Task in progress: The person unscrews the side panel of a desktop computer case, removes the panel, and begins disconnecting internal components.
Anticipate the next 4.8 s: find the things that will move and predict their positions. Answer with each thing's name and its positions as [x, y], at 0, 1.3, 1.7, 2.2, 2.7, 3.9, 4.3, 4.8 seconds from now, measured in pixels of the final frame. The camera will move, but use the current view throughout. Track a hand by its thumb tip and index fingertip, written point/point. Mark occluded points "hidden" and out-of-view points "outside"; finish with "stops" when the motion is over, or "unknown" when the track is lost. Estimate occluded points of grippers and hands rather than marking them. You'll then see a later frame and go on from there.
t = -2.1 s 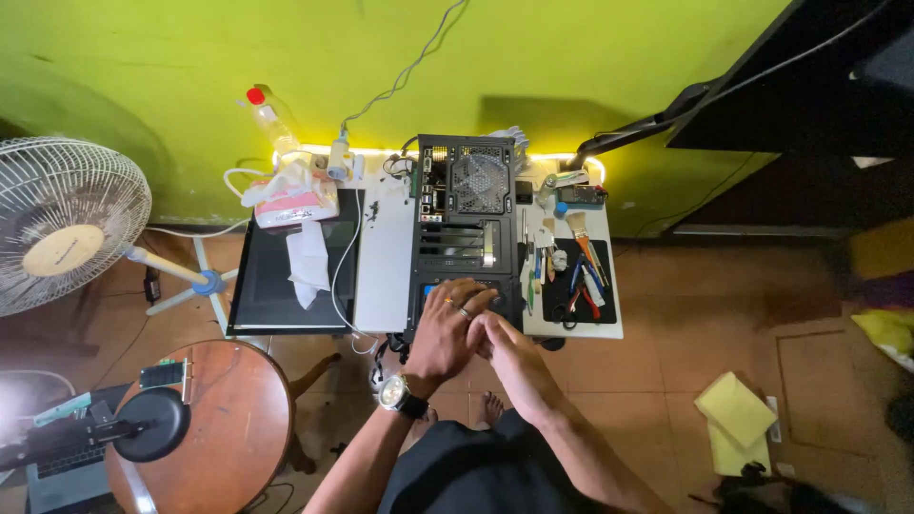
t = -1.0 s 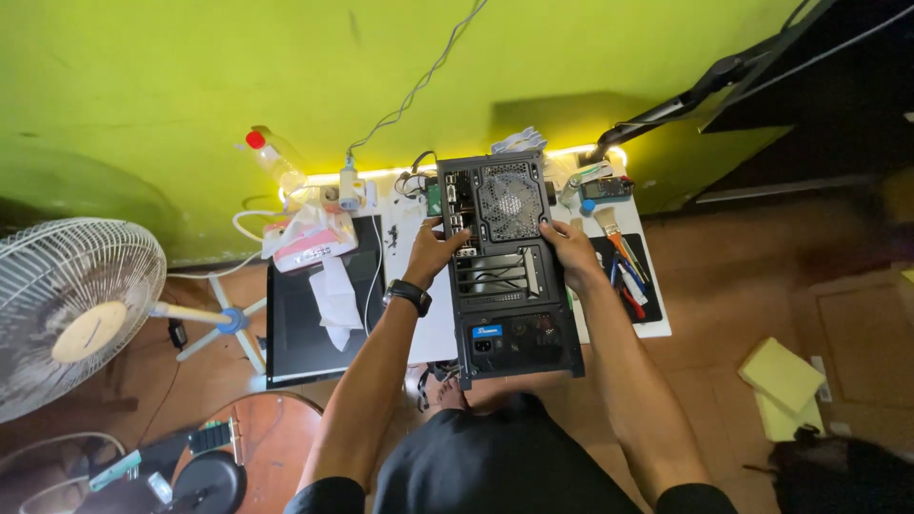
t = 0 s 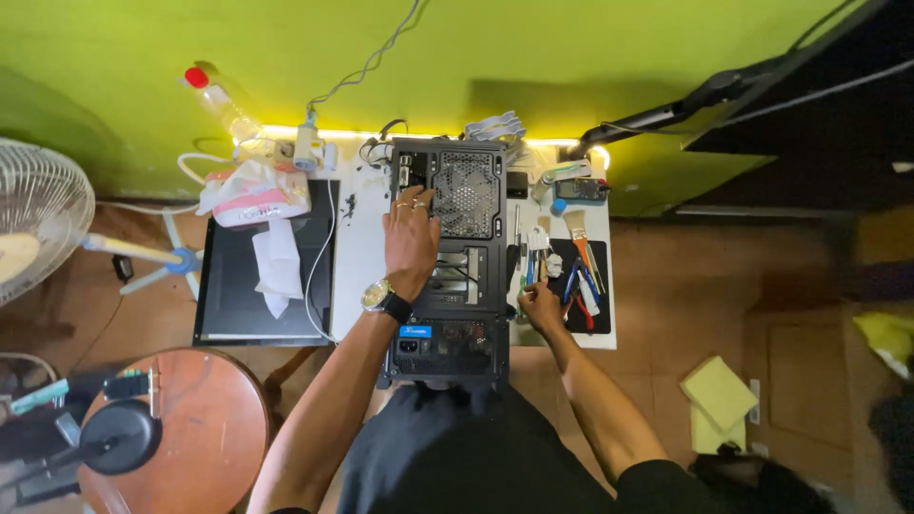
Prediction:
black and teal screwdriver: hidden [558, 235] [590, 126] [480, 117] [449, 109] [424, 97] stops
right hand: [520, 297]/[525, 289] [539, 258]/[565, 234] [550, 143]/[578, 116] [455, 124]/[478, 112] [428, 127]/[469, 57] [406, 83]/[417, 43] [421, 83]/[411, 39] [406, 84]/[403, 45]

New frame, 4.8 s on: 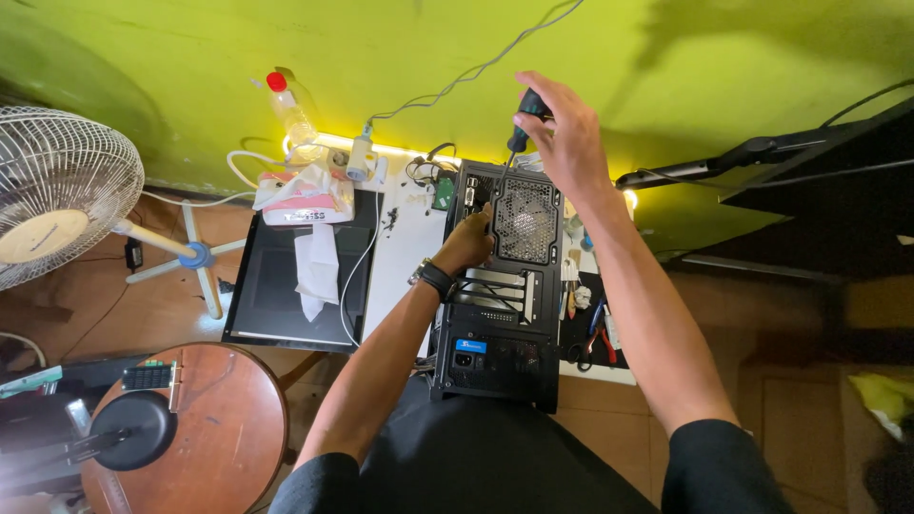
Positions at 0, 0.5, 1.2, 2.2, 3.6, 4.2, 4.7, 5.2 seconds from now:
black and teal screwdriver: [526, 123] [530, 123] [548, 192] [627, 222] [606, 219] stops
left hand: [488, 240]/[486, 204] [486, 241]/[487, 205] [484, 257]/[490, 254] [502, 253]/[490, 215] [501, 255]/[493, 219] [506, 249]/[489, 216] [563, 253]/[565, 250] [521, 229]/[531, 211]
right hand: [516, 112]/[520, 78] [520, 109]/[532, 74] [554, 182]/[561, 140] [643, 211]/[665, 174] [601, 201]/[625, 177] [615, 211]/[635, 175] [609, 204]/[616, 167] [624, 219]/[610, 185]

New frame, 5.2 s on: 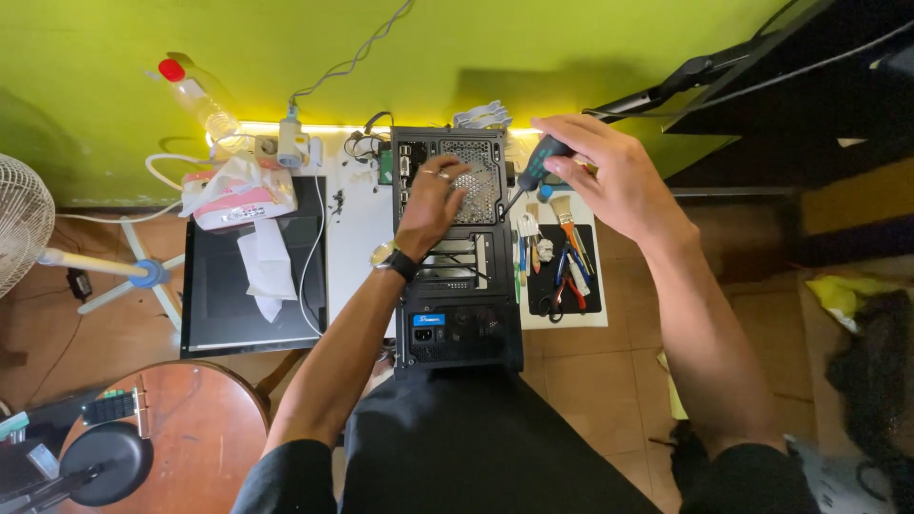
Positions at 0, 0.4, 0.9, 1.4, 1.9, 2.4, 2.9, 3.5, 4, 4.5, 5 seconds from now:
black and teal screwdriver: [537, 167] [537, 164] [542, 165] [538, 167] [591, 168] [579, 207] [555, 244] stops
left hand: [464, 189]/[471, 167] [413, 193]/[381, 157] [409, 197]/[394, 177] [411, 196]/[396, 176] [412, 196]/[394, 182] [423, 212]/[395, 192] [440, 251]/[435, 242] [409, 252]/[387, 237] [421, 252]/[405, 244] [430, 253]/[408, 242] [420, 256]/[400, 240]
right hand: [552, 161]/[533, 127] [547, 165]/[535, 125] [548, 162]/[548, 125] [541, 166]/[546, 118] [604, 178]/[658, 134] [572, 206]/[586, 187] [548, 248]/[551, 218] [524, 243]/[510, 248] [497, 283]/[501, 283] [540, 249]/[519, 251] [506, 252]/[509, 243]

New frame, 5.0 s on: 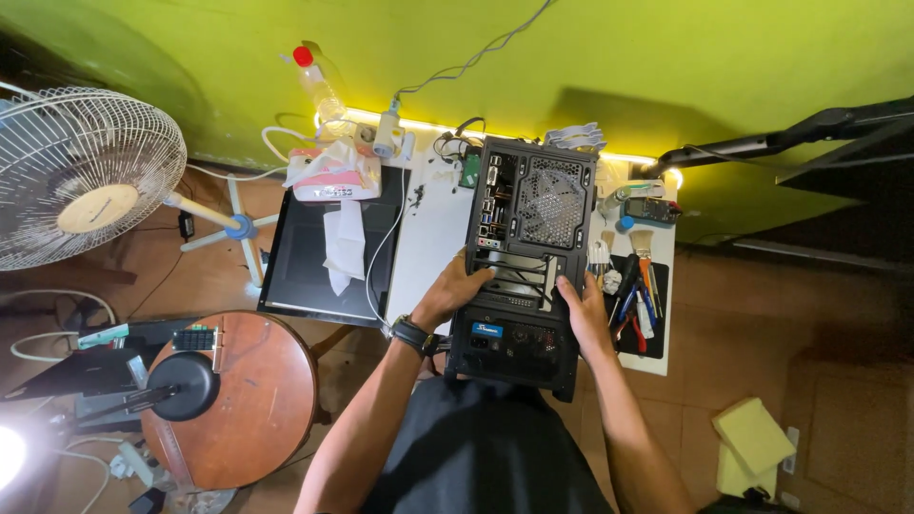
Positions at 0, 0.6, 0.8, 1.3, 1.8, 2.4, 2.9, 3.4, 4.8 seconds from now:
black desktop computer case: [524, 264] [493, 269] [485, 265] [482, 267] [487, 270] [481, 276] stops
thin white cable with connector: hidden hidden hidden [432, 273] [432, 273] [432, 273] [431, 280] [472, 289] [483, 295]
left hand: [486, 269]/[468, 249] [465, 249]/[441, 247] [436, 251]/[420, 254] [408, 267]/[400, 266] [407, 271]/[404, 280] [393, 274]/[400, 283] [402, 285]/[399, 288] [400, 285]/[395, 289] [397, 286]/[391, 289]
right hand: [570, 281]/[575, 272] [513, 291]/[523, 277] [487, 286]/[499, 274] [420, 280]/[437, 269] [407, 287]/[421, 271] [399, 291]/[412, 274] [455, 291]/[457, 286] [494, 303]/[513, 302] [517, 293]/[521, 293]

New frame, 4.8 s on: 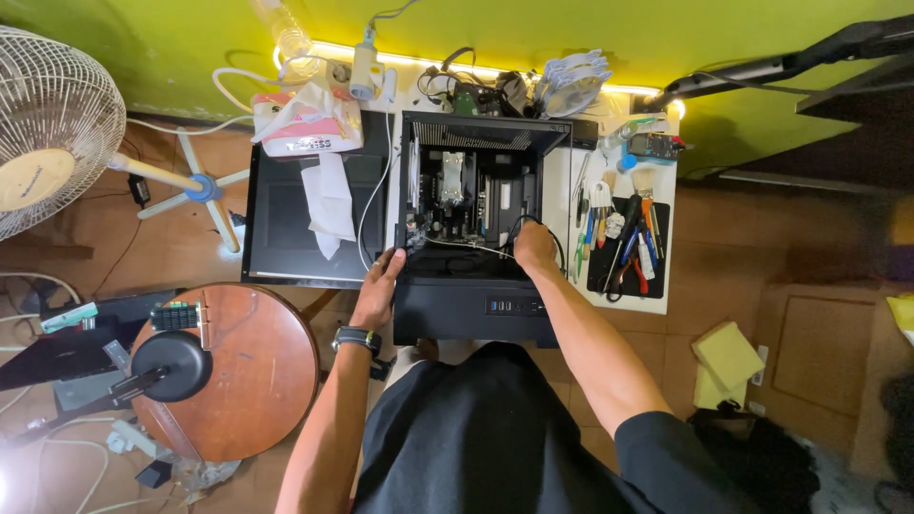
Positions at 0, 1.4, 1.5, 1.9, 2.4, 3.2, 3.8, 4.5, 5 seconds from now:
thin white cable with connector: [488, 250] [483, 246] [479, 246] [505, 254] [505, 254] [523, 253] [483, 245] [469, 239] [473, 257]
left hand: [399, 248]/[390, 251] [399, 247]/[392, 249] [400, 248]/[392, 250] [401, 247]/[393, 250] [419, 252]/[406, 238] [553, 266]/[551, 238] [476, 276]/[494, 263] [468, 281]/[479, 273] [471, 263]/[473, 250]
right hand: [518, 243]/[521, 242] [519, 241]/[521, 245] [520, 244]/[526, 241] [625, 216]/[613, 218] [602, 226]/[606, 228] [596, 246]/[598, 228] [490, 235]/[488, 249] [482, 251]/[473, 234] [485, 267]/[480, 249]

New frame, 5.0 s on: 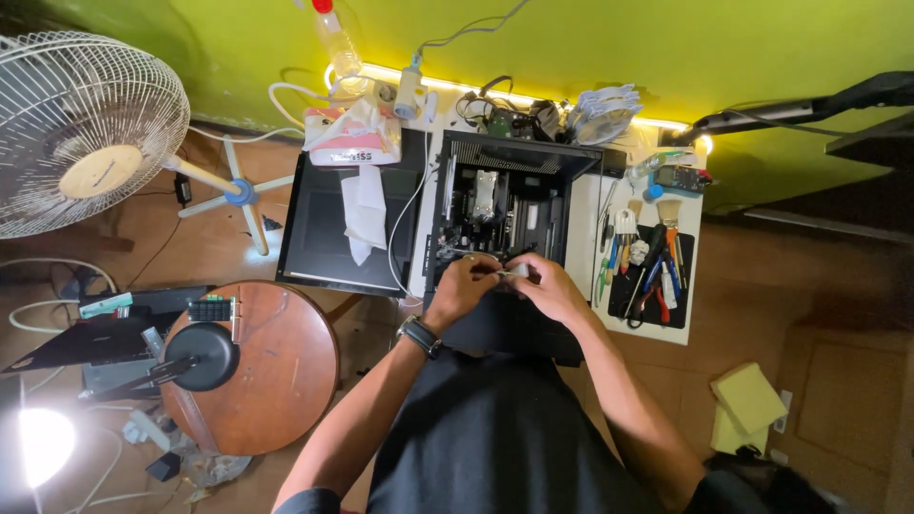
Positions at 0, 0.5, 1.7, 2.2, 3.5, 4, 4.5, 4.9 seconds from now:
thin white cable with connector: [500, 271] [523, 280] [508, 269] [508, 269] [482, 286] [509, 303] [499, 302] [489, 304]
black cable with blue USB plug: hidden hidden [540, 253] [542, 245] [563, 240] stops
left hand: [499, 277]/[500, 264] [460, 252]/[468, 245] [544, 290]/[538, 282] [518, 292]/[528, 280] [496, 289]/[497, 270] [446, 247]/[422, 231] [417, 213]/[425, 230] [415, 254]/[423, 244]
right hand: [512, 280]/[508, 263] [551, 305]/[543, 295] [555, 305]/[552, 295] [538, 278]/[544, 271] [493, 260]/[492, 260] [496, 270]/[492, 262] [486, 273]/[484, 266] [459, 268]/[457, 265]

